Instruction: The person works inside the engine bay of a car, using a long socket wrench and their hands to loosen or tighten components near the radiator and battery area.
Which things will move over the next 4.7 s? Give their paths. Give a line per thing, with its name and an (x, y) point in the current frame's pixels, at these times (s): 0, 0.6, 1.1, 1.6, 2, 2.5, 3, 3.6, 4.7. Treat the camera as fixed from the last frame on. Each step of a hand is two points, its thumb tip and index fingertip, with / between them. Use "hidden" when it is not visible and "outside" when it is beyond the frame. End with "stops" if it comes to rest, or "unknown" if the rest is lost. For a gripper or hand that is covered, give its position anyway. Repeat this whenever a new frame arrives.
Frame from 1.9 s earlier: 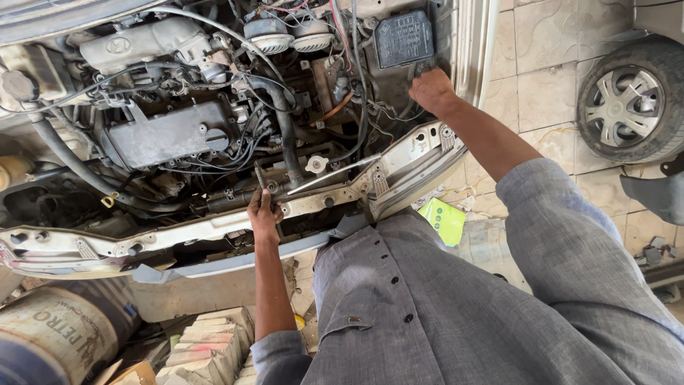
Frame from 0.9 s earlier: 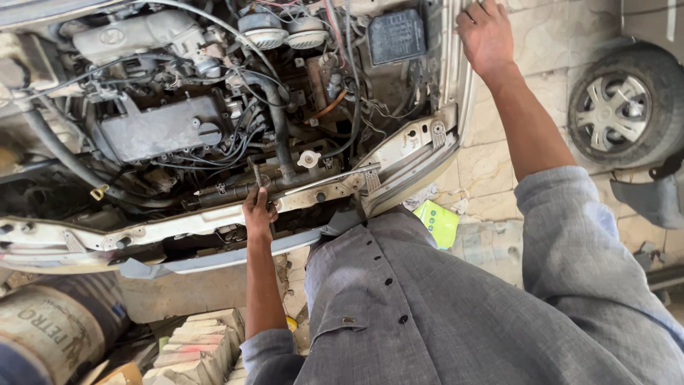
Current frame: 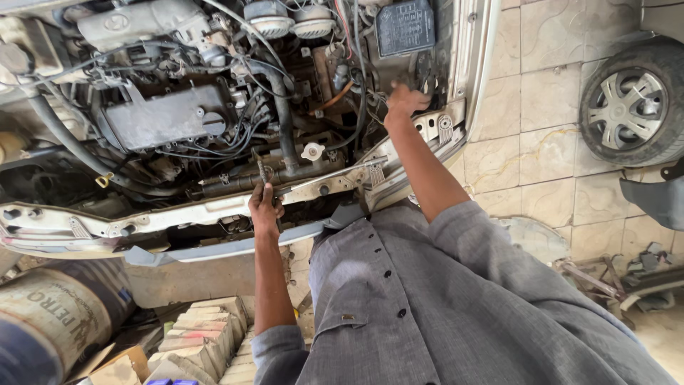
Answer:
long T-handle socket wrench: (318, 178) (318, 184) (324, 187) stops
right hand: (396, 84)/(422, 94) (442, 76)/(432, 66) (443, 76)/(430, 64) (444, 74)/(441, 65) (443, 75)/(442, 69) (395, 125)/(396, 121) (432, 81)/(436, 83) (434, 82)/(435, 85) (426, 85)/(427, 90)

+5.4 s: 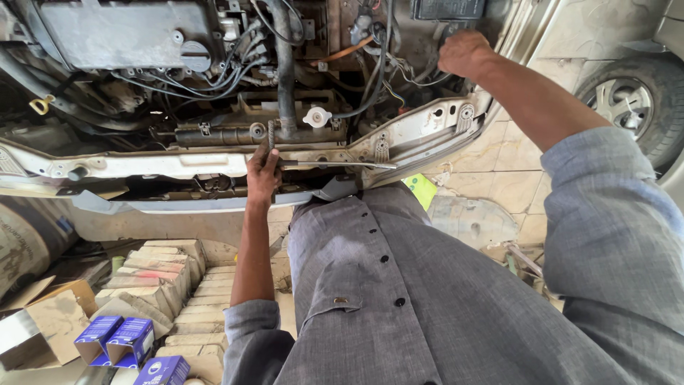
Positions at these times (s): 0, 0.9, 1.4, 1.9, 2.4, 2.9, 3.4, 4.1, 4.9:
long T-handle socket wrench: (324, 164) (323, 160) (331, 161) (338, 154) (372, 123) stops
left hand: (275, 151)/(272, 135) (275, 151)/(275, 138) (278, 151)/(277, 139) (281, 152)/(273, 143) (390, 88)/(394, 74) (453, 73)/(454, 65) (451, 75)/(459, 63) (440, 68)/(444, 56) (345, 46)/(343, 31)
right hand: (460, 62)/(456, 68) (474, 73)/(462, 70) (463, 79)/(459, 82) (363, 170)/(362, 133) (360, 173)/(354, 147) (358, 173)/(350, 150) (356, 176)/(348, 153) (357, 177)/(356, 149) (359, 174)/(360, 146)

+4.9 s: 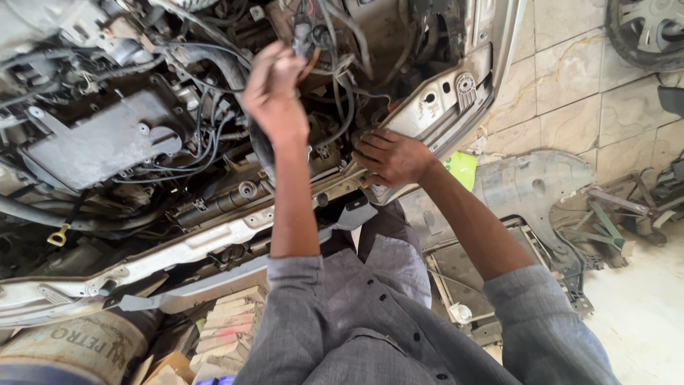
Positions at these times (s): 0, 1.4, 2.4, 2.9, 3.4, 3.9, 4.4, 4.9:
left hand: (292, 63)/(280, 49) (357, 60)/(354, 51) (365, 60)/(363, 29) unknown

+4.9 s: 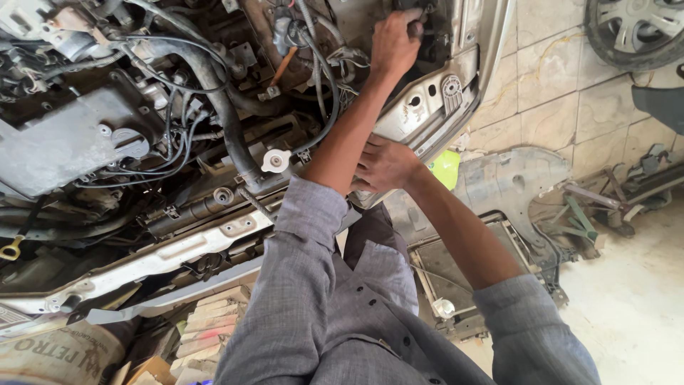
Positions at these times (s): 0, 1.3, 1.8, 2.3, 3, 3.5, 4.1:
left hand: (416, 23)/(419, 11) outside outside (401, 8)/outside (404, 19)/(402, 9) (404, 21)/outside (397, 11)/(392, 4)
right hand: (351, 186)/(342, 156) (354, 181)/(336, 159) (346, 187)/(336, 152) (345, 185)/(332, 162) (340, 186)/(327, 161) (341, 187)/(330, 164) (339, 187)/(328, 157)

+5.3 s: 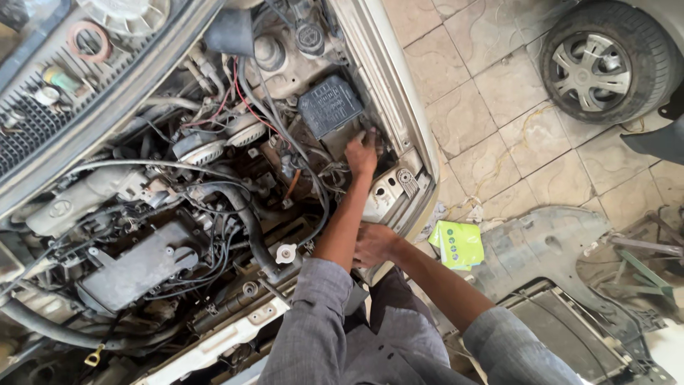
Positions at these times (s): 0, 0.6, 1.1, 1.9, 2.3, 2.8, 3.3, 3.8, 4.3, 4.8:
left hand: (374, 131)/(377, 134) (375, 130)/(378, 137) (371, 131)/(377, 139) (372, 139)/(370, 134) (374, 135)/(374, 133) (371, 132)/(378, 136) (376, 136)/(371, 132) (380, 138)/(376, 135) (379, 145)/(378, 140) (325, 213)/(325, 204)

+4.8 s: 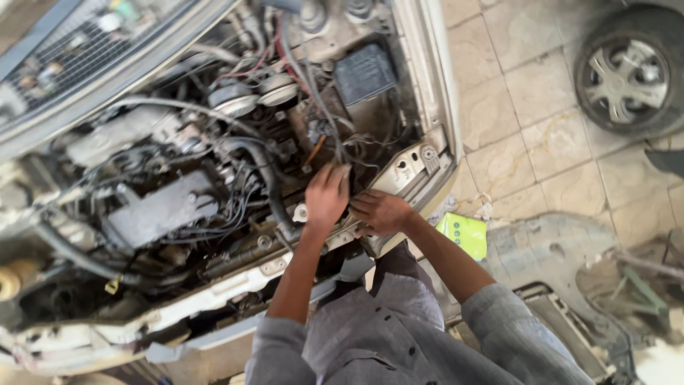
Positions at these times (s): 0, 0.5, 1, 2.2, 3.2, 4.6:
long T-handle socket wrench: (333, 232) (323, 232) (328, 222) (334, 130) (337, 133) (339, 130)
left hand: (343, 175)/(345, 166) (305, 251)/(288, 245) (299, 243)/(292, 234) (297, 161)/(289, 150) (295, 156)/(299, 154) (292, 140)/(291, 140)
right hand: (358, 233)/(351, 208) (359, 222)/(346, 200) (366, 227)/(349, 213) (360, 127)/(346, 120) (364, 127)/(345, 119) (374, 128)/(349, 118)

